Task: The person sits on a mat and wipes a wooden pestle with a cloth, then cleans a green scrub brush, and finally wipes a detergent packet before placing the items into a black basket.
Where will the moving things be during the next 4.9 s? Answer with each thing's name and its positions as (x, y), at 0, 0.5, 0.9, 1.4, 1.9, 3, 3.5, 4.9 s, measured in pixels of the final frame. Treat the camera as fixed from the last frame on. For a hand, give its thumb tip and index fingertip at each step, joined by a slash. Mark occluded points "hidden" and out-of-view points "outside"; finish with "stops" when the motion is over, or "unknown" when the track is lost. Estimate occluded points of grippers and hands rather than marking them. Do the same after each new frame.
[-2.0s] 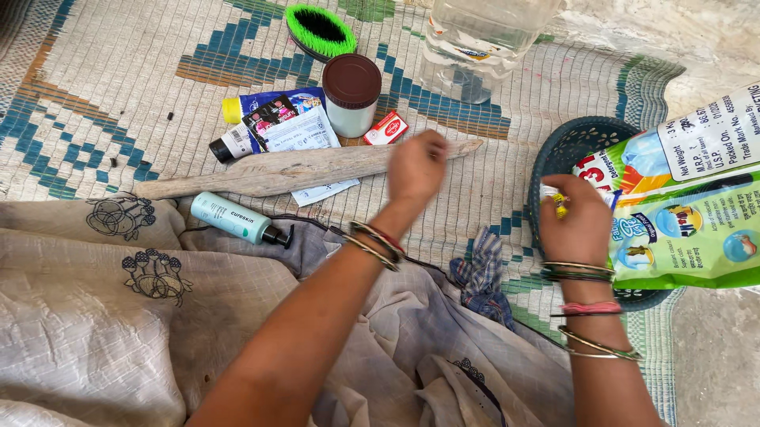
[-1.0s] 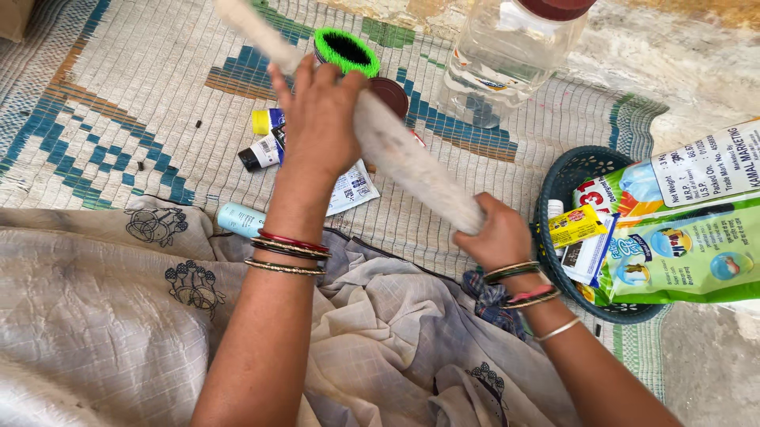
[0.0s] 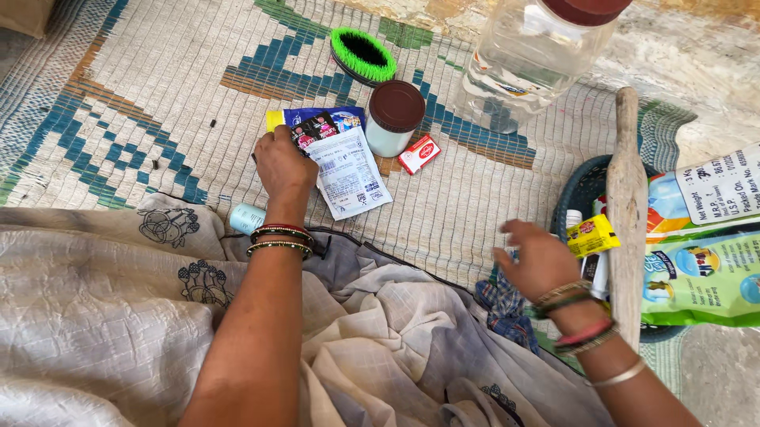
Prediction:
white printed sachet: (349, 173) (346, 172) (464, 180) (718, 229) (722, 234) (708, 233) stops
white tube with black cap: (256, 157) (294, 192) (267, 119) (575, 201) (588, 198) stops
small red soap box: (419, 153) (419, 153) (419, 153) (419, 153) (419, 153) (419, 153) (408, 156) (547, 231)
bunch of blue and black sachets with yellow-capped tube: (316, 126) (316, 126) (316, 126) (316, 126) (316, 126) (316, 126) (333, 133) (522, 210)
left hand: (302, 159)/(285, 133) (307, 186)/(287, 172) (278, 143)/(263, 141) (588, 224)/(554, 208) (621, 250)/(581, 197) (572, 234)/(586, 211) (349, 151)/(323, 89) (531, 235)/(530, 218)
right hand: (498, 253)/(506, 232) (351, 212)/(373, 188) (482, 219)/(486, 196) (712, 258)/(747, 255) (620, 252)/(641, 222) (589, 234)/(604, 219) (400, 178)/(409, 128) (538, 239)/(544, 196)

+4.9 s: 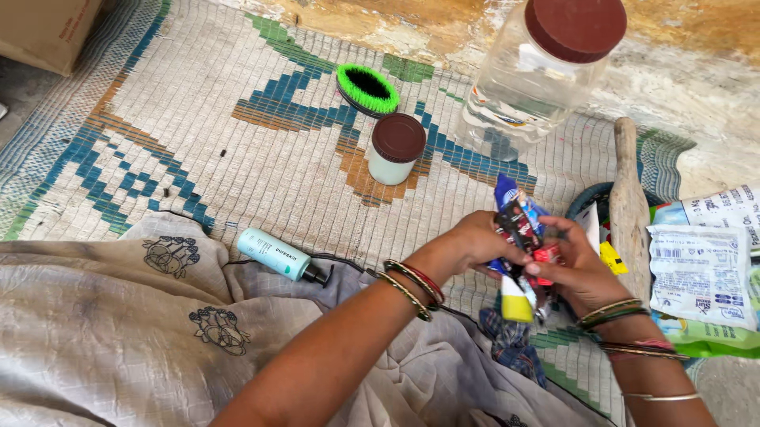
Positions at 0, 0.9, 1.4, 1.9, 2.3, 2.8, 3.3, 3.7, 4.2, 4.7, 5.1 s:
small red soap box: (544, 259) (664, 275) (695, 284) (686, 289) stops
bunch of blue and black sachets with yellow-capped tube: (518, 237) (650, 254) (668, 243) (660, 273) stops
light blue pump bottle: (278, 255) (278, 255) (253, 243) (507, 243) (716, 227) (694, 235) (688, 216) (684, 200) stops
small jar with brown lid: (395, 149) (395, 149) (395, 149) (395, 149) (402, 135) (392, 133) (737, 229) (750, 245) (712, 247) (715, 250) (718, 240)
green scrub brush: (367, 90) (367, 90) (367, 90) (367, 90) (367, 90) (367, 90) (367, 90) (367, 90) (361, 80) (354, 72) (412, 153)
left hand: (528, 262)/(527, 245) (620, 283)/(618, 268) (296, 243)/(291, 233) (525, 230)/(499, 212) (415, 158)/(389, 112) (413, 159)/(374, 102) (734, 278)/(716, 153) (492, 184)/(488, 161) (359, 125)/(362, 81) (394, 117)/(390, 83) (416, 195)/(426, 187)
right hand: (535, 266)/(541, 224) (643, 280)/(667, 249) (602, 257)/(645, 222) (487, 250)/(522, 200) (691, 243)/(731, 222) (707, 225)/(722, 216) (711, 261)/outside (741, 254)/outside (710, 251)/(714, 250) (688, 248)/(709, 229) (582, 231)/(590, 196)

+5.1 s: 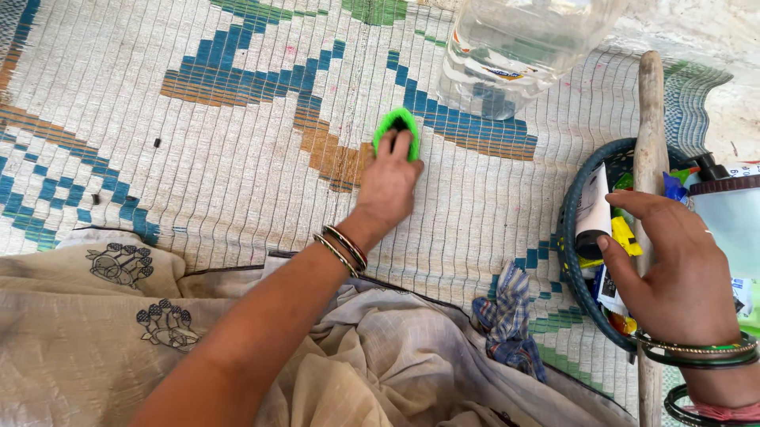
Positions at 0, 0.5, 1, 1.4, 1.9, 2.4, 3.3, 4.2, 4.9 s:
wooden pestle: (650, 190) (650, 190) (650, 190) (650, 190) (650, 190) (680, 306) outside (410, 164) outside
white tube with black cap: (593, 213) (593, 213) (593, 213) (593, 213) (593, 213) (590, 273) (609, 363) (365, 201) (360, 120)
small yellow packet: (622, 237) (622, 237) (622, 237) (622, 237) (622, 237) (610, 263) (646, 308) (394, 161) (368, 82)
small red soap box: (712, 285) (712, 285) (712, 285) (712, 285) (712, 285) (713, 304) outside (528, 133) outside
bunch of blue and black sachets with yellow-capped tube: (676, 190) (676, 190) (676, 190) (676, 190) (676, 190) (675, 271) outside (443, 111) outside
light blue pump bottle: (705, 173) (705, 173) (705, 173) (705, 173) (705, 173) (688, 180) (730, 112) outside outside
small jar with brown lid: (730, 219) (730, 219) (730, 219) (730, 219) (730, 219) (719, 226) outside outside outside
green scrub brush: (397, 133) (585, 227) (660, 209) (646, 194) (627, 184) (587, 207) (577, 218) (294, 108) (251, 26)
dark plastic basket: (635, 249) (635, 249) (635, 249) (635, 249) (651, 253) (637, 262) (696, 289) (446, 142) (403, 64)
large green detergent packet: (746, 302) (746, 302) (746, 302) (746, 302) (746, 302) outside hidden hidden hidden
left hand: (402, 185)/(414, 175) (584, 242)/(570, 229) (691, 267)/(686, 231) (618, 186)/(572, 180) (644, 193)/(597, 166) (621, 223)/(589, 214) (643, 274)/(636, 246) (295, 101)/(304, 71) outside
right hand: (603, 239)/(615, 198) (632, 262)/(644, 229) outside outside outside/(746, 305) (756, 302)/(746, 290) outside (576, 85)/(564, 89) outside

